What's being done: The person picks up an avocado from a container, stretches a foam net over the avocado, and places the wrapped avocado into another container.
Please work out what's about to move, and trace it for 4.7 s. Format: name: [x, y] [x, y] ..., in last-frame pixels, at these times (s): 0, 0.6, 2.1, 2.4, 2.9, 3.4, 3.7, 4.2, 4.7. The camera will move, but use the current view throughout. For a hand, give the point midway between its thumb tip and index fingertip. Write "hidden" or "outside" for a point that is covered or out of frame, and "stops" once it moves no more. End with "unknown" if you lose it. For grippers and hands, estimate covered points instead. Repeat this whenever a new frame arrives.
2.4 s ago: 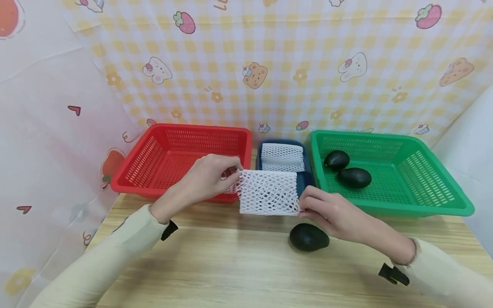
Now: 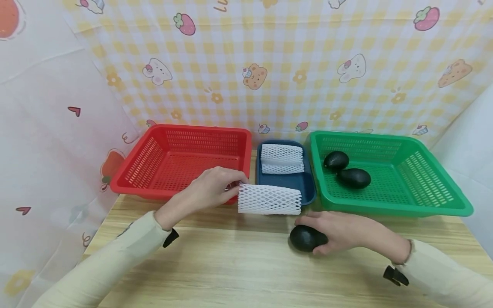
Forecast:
white foam net sleeve: [270, 199] [268, 198] [265, 199] [268, 200] [271, 200] [272, 202] [271, 206] [276, 209] [275, 203]
dark avocado: [308, 239] [309, 230] [317, 207] [315, 206] [312, 205] [309, 208] [306, 210] [300, 209] [298, 203]
left hand: [242, 192] [242, 191] [241, 190] [243, 191] [246, 191] [245, 192] [266, 205] [288, 211] [285, 204]
right hand: [302, 240] [305, 233] [311, 207] [306, 205] [302, 203] [298, 207] [294, 209] [290, 207] [299, 198]

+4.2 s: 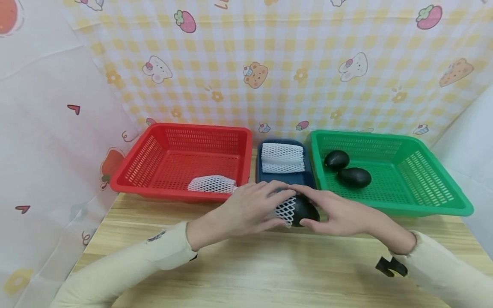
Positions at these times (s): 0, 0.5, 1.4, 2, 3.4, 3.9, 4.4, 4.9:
white foam net sleeve: [277, 209] [276, 203] [276, 198] [276, 200] [276, 204] stops
dark avocado: [301, 209] [299, 203] [297, 198] [291, 198] [287, 204] [284, 205] stops
left hand: [289, 210] [286, 203] [286, 201] [288, 202] [290, 208] stops
right hand: [291, 206] [300, 197] [302, 200] [297, 200] [294, 208] stops

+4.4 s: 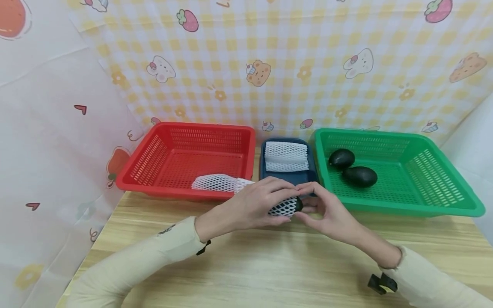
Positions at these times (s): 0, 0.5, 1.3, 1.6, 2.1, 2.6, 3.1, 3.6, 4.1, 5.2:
dark avocado: [285, 204] [284, 204] [284, 208] [285, 208] [279, 203] [273, 200] [274, 201] stops
left hand: [294, 209] [293, 208] [299, 210] [299, 210] [286, 206] [275, 203] [277, 203] [278, 205] stops
right hand: [295, 208] [294, 206] [294, 195] [288, 198] [282, 200] [292, 197] [291, 204] [288, 206] stops

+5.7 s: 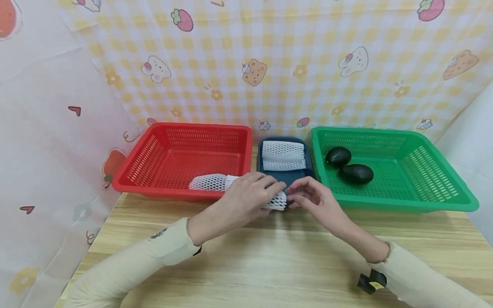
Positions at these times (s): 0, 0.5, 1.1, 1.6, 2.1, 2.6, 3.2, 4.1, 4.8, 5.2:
white foam net sleeve: [273, 201] [282, 197] [280, 198] [273, 196] [269, 195] [264, 193] [246, 183] [208, 159] [191, 156] [182, 165]
dark avocado: [270, 202] [273, 201] [276, 200] [269, 196] [265, 195] [259, 192] [241, 182] [203, 159] [185, 156] [177, 165]
left hand: [277, 201] [289, 201] [288, 200] [266, 199] [266, 197] [259, 195] [241, 185] [203, 158] [182, 159] [174, 168]
right hand: [290, 194] [269, 195] [270, 194] [273, 195] [274, 195] [284, 195] [320, 188] [325, 195] stops

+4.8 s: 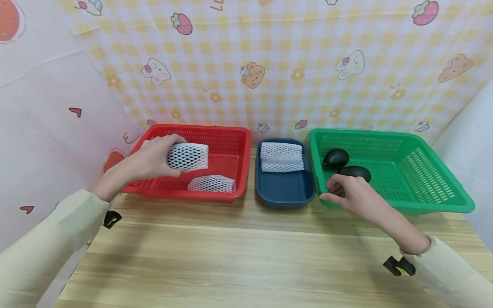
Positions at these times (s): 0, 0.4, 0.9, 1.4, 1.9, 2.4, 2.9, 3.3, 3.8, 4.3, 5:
white foam net sleeve: [188, 157] [179, 165] [179, 176] [179, 181] [169, 180] stops
dark avocado: [183, 157] [175, 165] [176, 176] [176, 181] [168, 181] stops
left hand: [181, 160] [173, 169] [172, 177] [169, 182] [186, 173] [247, 189] [269, 208] [268, 207] [268, 207] stops
right hand: [323, 196] [323, 196] [323, 196] [323, 196] [323, 196] [323, 196] [322, 197] [322, 196] [322, 197] [329, 190] [357, 174]

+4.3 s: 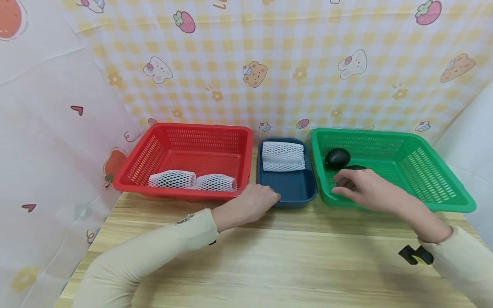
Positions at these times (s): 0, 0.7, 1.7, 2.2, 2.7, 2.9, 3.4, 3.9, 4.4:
dark avocado: [355, 169] [355, 169] [355, 175] [355, 175] [356, 171] [355, 167] [349, 157] [330, 173] [315, 199]
right hand: [332, 190] [359, 173] [350, 173] [351, 173] [352, 169] [351, 166] [346, 159] [326, 177] [311, 201]

